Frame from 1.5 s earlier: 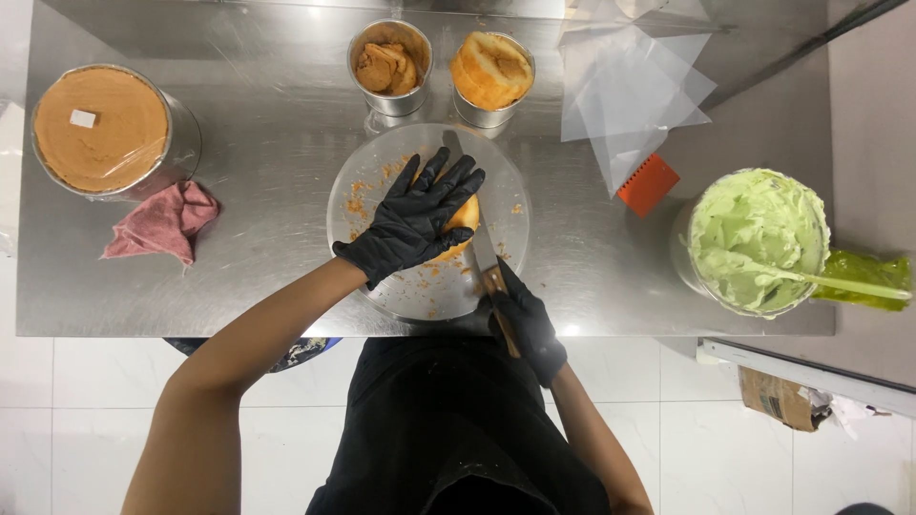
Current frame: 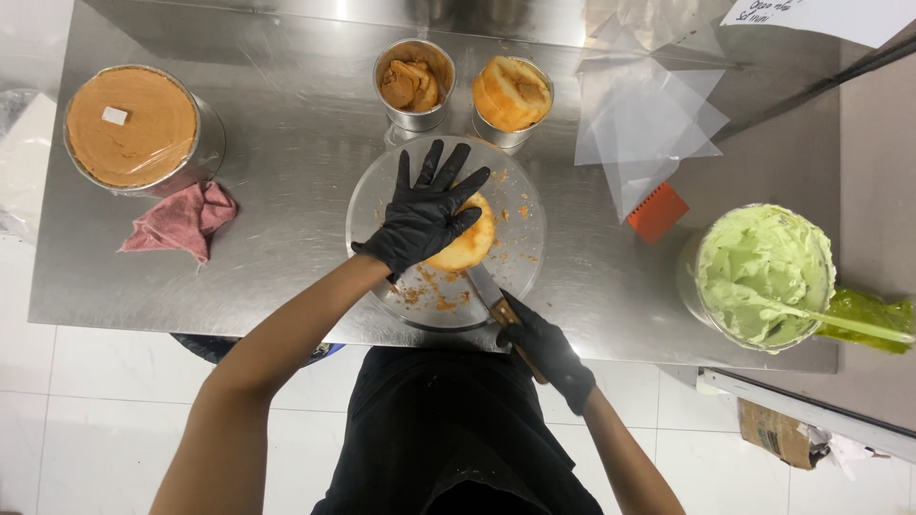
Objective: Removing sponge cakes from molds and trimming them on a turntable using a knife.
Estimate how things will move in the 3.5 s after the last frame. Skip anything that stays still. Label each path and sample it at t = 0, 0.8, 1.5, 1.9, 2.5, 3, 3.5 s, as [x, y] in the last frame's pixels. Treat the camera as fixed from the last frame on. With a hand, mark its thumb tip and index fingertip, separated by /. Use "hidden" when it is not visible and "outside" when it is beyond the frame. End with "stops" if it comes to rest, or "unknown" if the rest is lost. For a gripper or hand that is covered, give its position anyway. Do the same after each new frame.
round sponge cake: [457, 232] [461, 233] [465, 233] [468, 233] [468, 228] [472, 242] [416, 113]
long knife with wooden handle: [481, 282] [466, 277] [455, 274] [457, 281] [453, 293] [515, 271] [541, 260]
left hand: [475, 218]/[485, 173] [446, 227]/[411, 195] [447, 232]/[404, 210] [451, 232]/[404, 208] [396, 243]/[407, 226] [454, 242]/[451, 223] [410, 107]/[404, 94]
right hand: [507, 325]/[503, 296] [480, 317]/[478, 288] [470, 324]/[471, 290] [477, 331]/[476, 296] [489, 353]/[485, 315] [526, 345]/[528, 297] [540, 343]/[552, 291]

